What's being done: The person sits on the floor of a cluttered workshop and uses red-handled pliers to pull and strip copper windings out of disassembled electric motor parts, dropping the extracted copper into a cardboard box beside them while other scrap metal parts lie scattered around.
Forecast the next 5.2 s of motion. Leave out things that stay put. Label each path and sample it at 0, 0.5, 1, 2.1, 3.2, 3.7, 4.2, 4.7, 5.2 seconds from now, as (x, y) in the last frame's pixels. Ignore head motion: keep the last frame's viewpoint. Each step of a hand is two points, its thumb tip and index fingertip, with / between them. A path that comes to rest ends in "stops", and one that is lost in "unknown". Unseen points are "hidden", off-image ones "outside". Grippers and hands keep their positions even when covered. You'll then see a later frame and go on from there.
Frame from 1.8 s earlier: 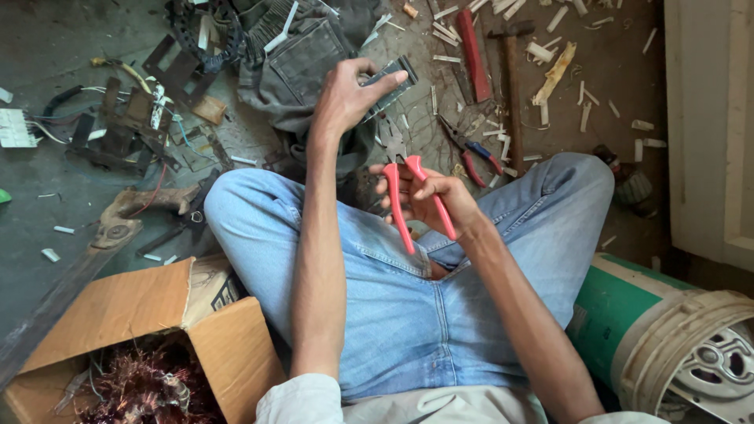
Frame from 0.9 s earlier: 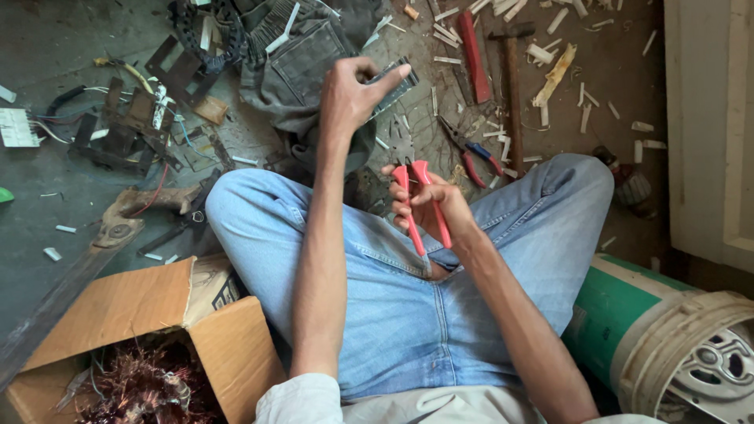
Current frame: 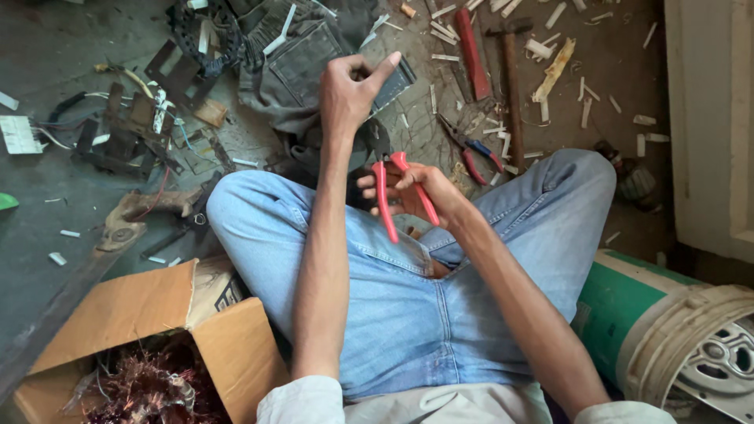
red-handled combination pliers: (388, 164) (393, 173) (446, 196) (422, 189) (404, 161) (396, 162) (397, 155) (403, 153) (422, 199)
motor stator with white slot liners: (389, 82) (387, 81) (378, 80) (357, 77) (363, 78) stops
left hand: (395, 56)/(371, 86) (389, 52)/(370, 84) (370, 45)/(356, 80) (315, 35)/(338, 52) (316, 35)/(341, 53) (317, 35)/(341, 56) (318, 35)/(342, 55) (317, 35)/(343, 52) (328, 37)/(346, 54)
right hand: (402, 187)/(369, 169) (403, 198)/(371, 175) (460, 231)/(426, 191) (434, 220)/(409, 195) (413, 184)/(377, 160) (414, 183)/(378, 168) (413, 176)/(379, 158) (421, 174)/(382, 162) (432, 219)/(411, 204)

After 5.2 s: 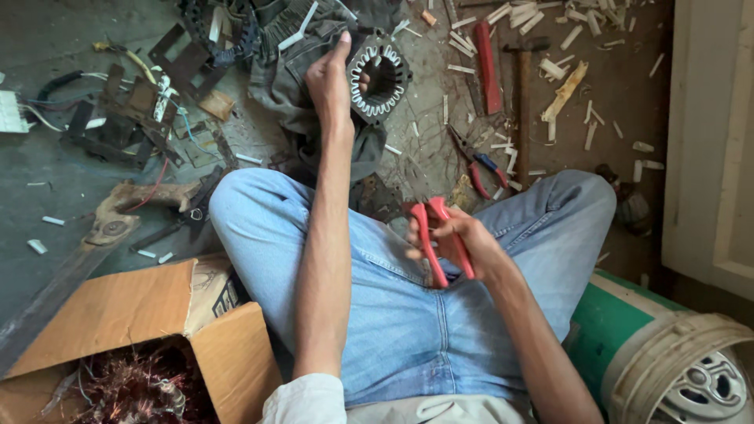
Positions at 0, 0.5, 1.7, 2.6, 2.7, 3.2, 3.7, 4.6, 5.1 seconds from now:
red-handled combination pliers: (426, 208) (400, 168) (439, 214) (470, 205) (469, 206) (465, 205) (466, 202) stops
motor stator with white slot liners: (377, 79) (378, 79) (378, 80) (414, 123) (414, 130) (410, 126) (386, 102) (305, 97) (309, 94)
left hand: (344, 36)/(360, 55) (346, 35)/(362, 54) (346, 34)/(360, 57) (446, 147)/(425, 133) (444, 155)/(428, 144) (429, 157)/(415, 146) (381, 87)/(377, 101) (249, 111)/(289, 102) (257, 107)/(288, 98)
right hand: (435, 230)/(414, 212) (410, 192)/(383, 172) (440, 236)/(418, 211) (475, 214)/(453, 198) (473, 215)/(452, 201) (466, 211)/(443, 197) (471, 207)/(447, 192) (473, 208)/(450, 197) (475, 206)/(452, 196)

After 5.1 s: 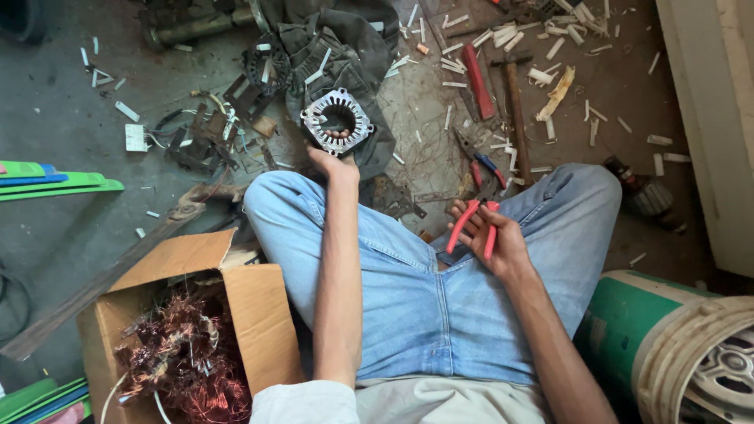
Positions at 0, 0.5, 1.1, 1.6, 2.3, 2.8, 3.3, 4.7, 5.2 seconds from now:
red-handled combination pliers: (483, 205) (483, 205) (484, 205) (484, 204) (484, 204) (485, 202) (582, 95) (554, 107) (554, 107)
motor stator with white slot liners: (337, 121) (339, 121) (343, 119) (325, 117) (331, 106) (317, 120) (317, 127) stops
thin copper wire strands: hidden hidden hidden hidden hidden hidden hidden (455, 144) (418, 171)
left hand: (298, 133)/(320, 124) (300, 134)/(321, 123) (299, 127)/(323, 110) (294, 127)/(309, 123) (354, 102)/(335, 108) (350, 126)/(326, 120) (389, 164)/(372, 144) (404, 152)/(393, 143) (413, 146)/(430, 149)
right hand: (486, 207)/(465, 201) (487, 205)/(467, 201) (489, 201)/(468, 196) (490, 198)/(468, 194) (491, 197)/(474, 194) (481, 200)/(466, 192) (563, 108)/(599, 65) (459, 141)/(460, 136) (418, 171)/(416, 168)

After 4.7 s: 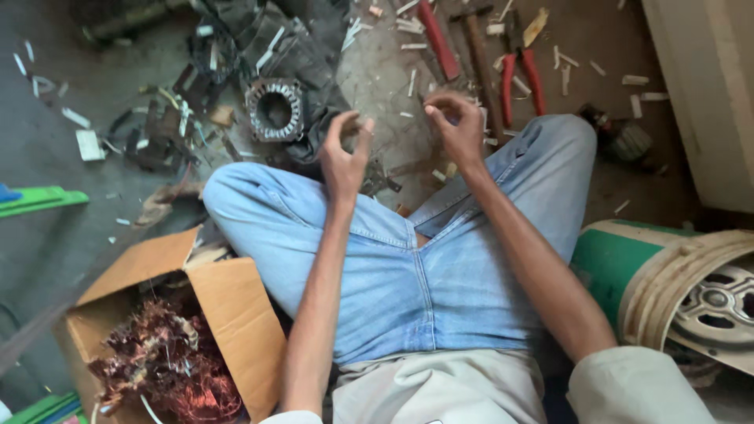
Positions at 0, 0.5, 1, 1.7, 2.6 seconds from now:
thin copper wire strands: (422, 111) (387, 144) (408, 122) (392, 132) (374, 133)
left hand: (369, 126)/(358, 118) (378, 118)/(397, 119) (385, 122)/(399, 113) (366, 118)/(384, 122) (367, 123)/(379, 117)
right hand: (426, 107)/(426, 101) (386, 143)/(385, 140) (419, 110)/(417, 102) (394, 123)/(402, 115) (370, 126)/(368, 125)

